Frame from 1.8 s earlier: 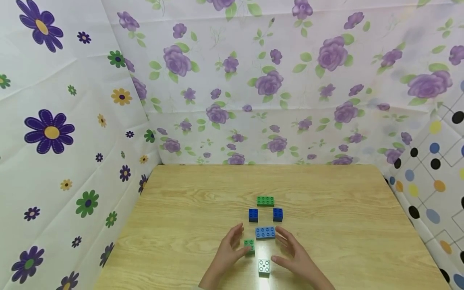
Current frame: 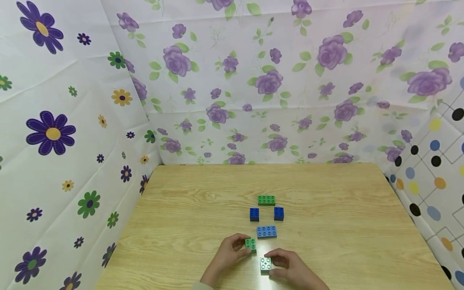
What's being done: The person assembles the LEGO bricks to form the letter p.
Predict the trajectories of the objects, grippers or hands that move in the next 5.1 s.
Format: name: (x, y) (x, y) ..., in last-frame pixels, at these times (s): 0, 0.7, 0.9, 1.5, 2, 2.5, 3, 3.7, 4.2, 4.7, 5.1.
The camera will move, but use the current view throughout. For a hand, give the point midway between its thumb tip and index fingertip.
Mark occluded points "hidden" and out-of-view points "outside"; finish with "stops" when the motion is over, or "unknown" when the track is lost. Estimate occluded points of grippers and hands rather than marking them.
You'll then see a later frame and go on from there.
small green square brick: (265, 265) (269, 254) (269, 252) (269, 247) (268, 247) (268, 247) (268, 247) (270, 248) (269, 252) stops
small green square brick: (251, 245) (251, 245) (251, 245) (250, 245) (251, 245) (250, 243) (252, 237) (264, 240) (266, 241) stops
left hand: (248, 241) (248, 241) (248, 242) (248, 241) (248, 242) (247, 240) (249, 233) (260, 235) (262, 236) stops
right hand: (263, 260) (266, 249) (266, 247) (266, 241) stops

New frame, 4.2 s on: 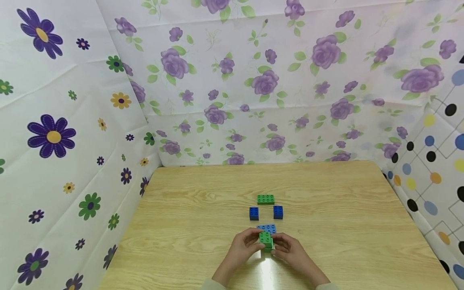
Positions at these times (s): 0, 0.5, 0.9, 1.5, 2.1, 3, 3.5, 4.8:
long light blue brick: (267, 229) (267, 229) (267, 229) (267, 229) (267, 229) (267, 229) (267, 229) (276, 221)
right hand: (267, 239) (266, 240) (266, 239) (266, 240) (267, 239) (269, 223) (267, 224) (275, 219)

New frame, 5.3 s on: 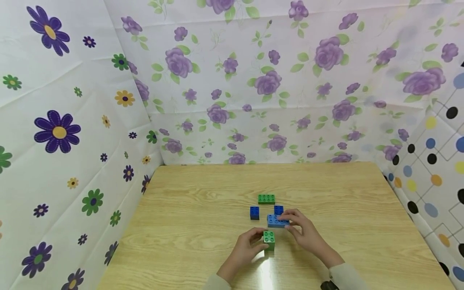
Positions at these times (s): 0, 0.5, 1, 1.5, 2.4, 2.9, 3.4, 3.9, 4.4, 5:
long light blue brick: (278, 221) (275, 230) (274, 234) stops
right hand: (277, 220) (276, 228) (274, 233) (274, 234) (269, 235) (268, 236) (268, 236) (268, 236) (267, 224) (264, 207)

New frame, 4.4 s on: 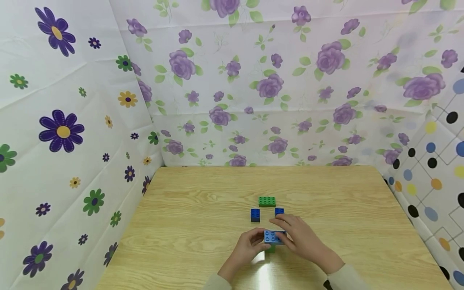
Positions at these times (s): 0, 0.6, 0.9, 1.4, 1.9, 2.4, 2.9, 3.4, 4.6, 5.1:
small dark blue square brick: (255, 215) (255, 215) (255, 215) (255, 215) (255, 215) (255, 215) (256, 213) (261, 210) (270, 211) (271, 215)
right hand: (269, 225) (265, 209) (259, 207) (253, 208) (252, 210) (251, 210) (253, 208) (257, 205) (267, 205) (269, 208)

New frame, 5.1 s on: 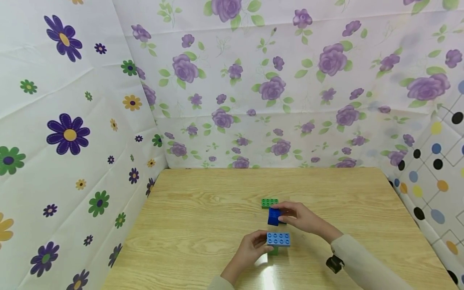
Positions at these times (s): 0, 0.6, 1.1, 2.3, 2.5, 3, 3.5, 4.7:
small dark blue square brick: (274, 217) (274, 224) (275, 230) (274, 235) stops
right hand: (271, 210) (272, 216) (274, 221) (271, 229) (270, 229) (269, 229) (269, 230) (278, 209)

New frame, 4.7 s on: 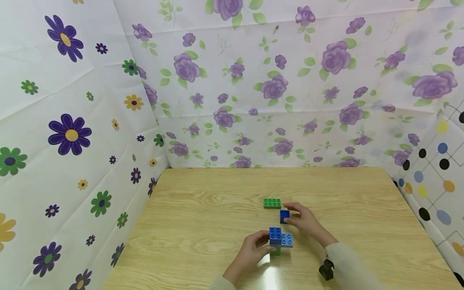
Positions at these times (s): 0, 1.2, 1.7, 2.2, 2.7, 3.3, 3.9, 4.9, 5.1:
small dark blue square brick: (284, 216) (292, 216) (296, 233) (294, 236) stops
right hand: (280, 209) (290, 210) (294, 225) (292, 230) (290, 230) (288, 231) (294, 210) (274, 195) (272, 197)

